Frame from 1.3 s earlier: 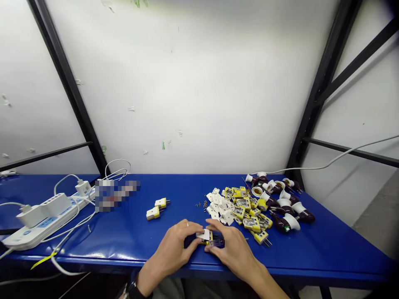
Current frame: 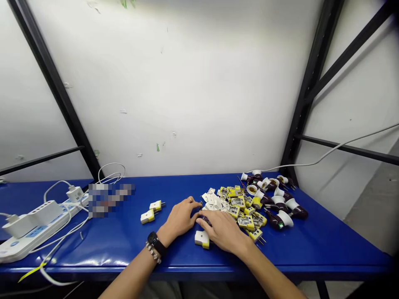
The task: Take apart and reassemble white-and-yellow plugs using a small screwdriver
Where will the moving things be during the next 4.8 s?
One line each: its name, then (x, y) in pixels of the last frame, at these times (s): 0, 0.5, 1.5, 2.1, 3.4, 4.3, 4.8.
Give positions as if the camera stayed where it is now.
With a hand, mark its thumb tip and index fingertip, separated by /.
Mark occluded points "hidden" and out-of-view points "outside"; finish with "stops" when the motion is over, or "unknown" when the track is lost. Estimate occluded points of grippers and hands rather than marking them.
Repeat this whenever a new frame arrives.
small purple-handled screwdriver: (215, 226) (216, 211) (220, 209) (212, 212) (199, 218) (203, 218) (204, 219)
left hand: (199, 213)/(203, 208) (198, 213)/(199, 214) (201, 224)/(204, 221) (200, 234)/(209, 227) (199, 230)/(203, 237) (196, 232)/(203, 238) (199, 235)/(206, 235)
right hand: (200, 223)/(198, 220) (210, 212)/(210, 208) (230, 197)/(228, 199) (207, 205)/(207, 207) (196, 212)/(193, 210) (197, 214)/(196, 215) (201, 212)/(199, 211)

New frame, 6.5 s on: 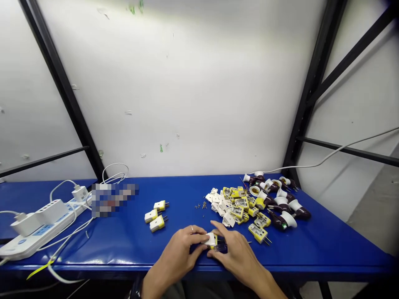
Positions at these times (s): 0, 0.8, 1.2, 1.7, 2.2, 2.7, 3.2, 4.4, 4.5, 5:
small purple-handled screwdriver: (223, 245) (224, 244) (242, 231) (241, 221) (238, 221) (237, 218) (232, 210) (213, 216) stops
left hand: (205, 244)/(214, 240) (206, 233)/(214, 231) (200, 215)/(202, 217) (213, 216)/(215, 218) (211, 216)/(210, 214) (210, 216)/(210, 215) (211, 226)/(212, 214) (209, 231)/(213, 234) (207, 231)/(213, 235) (209, 229)/(215, 232)
right hand: (212, 253)/(210, 221) (210, 252)/(209, 219) (236, 228)/(229, 221) (250, 218)/(243, 216) (248, 216)/(241, 215) (246, 213)/(240, 213) (226, 203)/(224, 212) (204, 217)/(206, 211) (206, 216)/(203, 209) (208, 214)/(205, 214)

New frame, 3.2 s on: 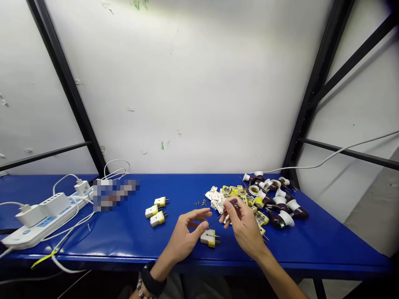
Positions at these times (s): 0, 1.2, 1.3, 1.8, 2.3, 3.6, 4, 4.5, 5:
small purple-handled screwdriver: (231, 208) (212, 213) (210, 215) (210, 212) (242, 199) (255, 222) (237, 237) (218, 234) (217, 232)
yellow plug body: (209, 238) (211, 237) (211, 236) (211, 236) (209, 235) (167, 216) stops
white plug cover: (207, 235) (209, 234) (209, 233) (208, 234) (207, 232) (165, 214) stops
yellow plug body: hidden hidden hidden hidden hidden (242, 223) (225, 239) (207, 234) (208, 235)
white plug cover: hidden hidden hidden hidden hidden (230, 218) (217, 221) (205, 231) (207, 231)
left hand: (210, 222)/(211, 212) (207, 227)/(212, 231) (206, 227)/(212, 232) (208, 225)/(213, 229) (207, 237)/(208, 233) (230, 224)/(234, 218) (217, 226)/(217, 217) (205, 237)/(206, 229) (200, 235)/(203, 233)
right hand: (225, 201)/(223, 209) (203, 214)/(206, 208) (205, 213)/(203, 206) (207, 211)/(204, 211) (232, 187)/(229, 187) (249, 229)/(243, 219) (233, 246)/(227, 234) (212, 241)/(208, 223) (211, 241)/(209, 230)

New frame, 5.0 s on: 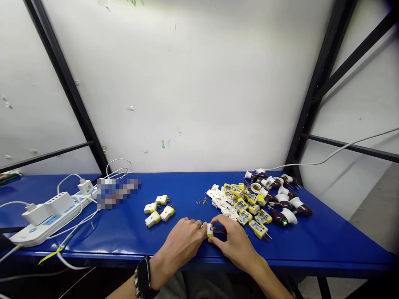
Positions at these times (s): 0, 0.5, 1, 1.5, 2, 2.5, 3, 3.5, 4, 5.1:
small purple-handled screwdriver: (219, 230) (219, 232) (225, 230) (236, 212) (235, 212) (229, 209) (213, 209) (208, 210) stops
left hand: (201, 233)/(204, 231) (200, 209)/(203, 204) (197, 200)/(197, 202) (210, 218)/(213, 220) (210, 220)/(212, 221) (209, 224)/(213, 220) (206, 227)/(212, 225) (206, 221)/(210, 227) (204, 222)/(208, 227) (201, 223)/(206, 233)
right hand: (213, 238)/(211, 228) (212, 239)/(211, 224) (216, 227)/(213, 223) (249, 206)/(242, 205) (245, 203)/(238, 205) (232, 201)/(227, 203) (210, 201)/(208, 206) (201, 206)/(208, 210) (200, 207)/(201, 202) (201, 208)/(197, 204)

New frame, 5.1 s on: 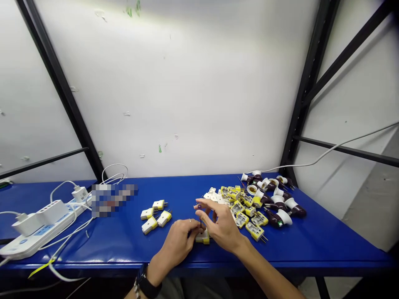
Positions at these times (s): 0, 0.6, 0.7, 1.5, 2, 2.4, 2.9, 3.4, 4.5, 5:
small purple-handled screwdriver: (202, 214) (202, 215) (203, 214) (271, 228) (241, 245) (215, 236) (215, 237) (216, 238) (217, 237) (219, 233)
yellow plug body: (203, 238) (203, 238) (203, 237) (168, 222) stops
white plug cover: (201, 235) (201, 235) (202, 234) (167, 221) stops
yellow plug body: (254, 231) (254, 231) (254, 231) (256, 226) (226, 244) (202, 236) (202, 236) (203, 237) (204, 235) (206, 234)
white plug cover: hidden hidden hidden hidden (216, 231) (197, 234) (192, 234) (200, 234) (202, 232) (204, 231)
left hand: (198, 227)/(203, 236) (198, 228)/(203, 235) (199, 228)/(206, 233) (198, 232)/(207, 222) (214, 234)/(219, 231) (196, 232)/(202, 226) (189, 242)/(197, 227) (197, 243)/(204, 231) (205, 243)/(205, 231) (194, 206)/(193, 203)
right hand: (198, 212)/(194, 208) (197, 212)/(196, 211) (199, 208)/(200, 208) (257, 230)/(257, 224) (231, 248)/(228, 239) (207, 245)/(204, 228) (207, 246)/(204, 226) (207, 247)/(205, 220) (210, 240)/(203, 230) (210, 243)/(206, 223)

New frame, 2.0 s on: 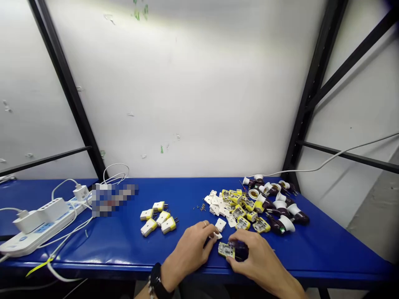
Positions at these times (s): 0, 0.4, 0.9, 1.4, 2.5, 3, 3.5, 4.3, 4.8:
small purple-handled screwdriver: (241, 251) (216, 241) (215, 242) (216, 243) (217, 242) (219, 238) (229, 232) (222, 215) (220, 215)
yellow plug body: (227, 250) (203, 241) (202, 240) (203, 242) (205, 240) stops
white plug cover: (216, 236) (197, 238) (192, 237) (200, 239) (202, 237) stops
left hand: (214, 238)/(220, 236) (196, 236)/(202, 230) (189, 247)/(197, 231) (197, 247)/(204, 235) (205, 248)/(205, 235) (194, 209)/(194, 206) (189, 214)/(194, 215) (196, 214)/(198, 212) (197, 216)/(198, 214)
right hand: (232, 254)/(228, 245) (207, 249)/(204, 232) (207, 251)/(204, 230) (207, 252)/(205, 224) (210, 245)/(203, 234) (210, 248)/(207, 227) (226, 230)/(219, 221) (227, 211)/(221, 209) (226, 211)/(220, 211)

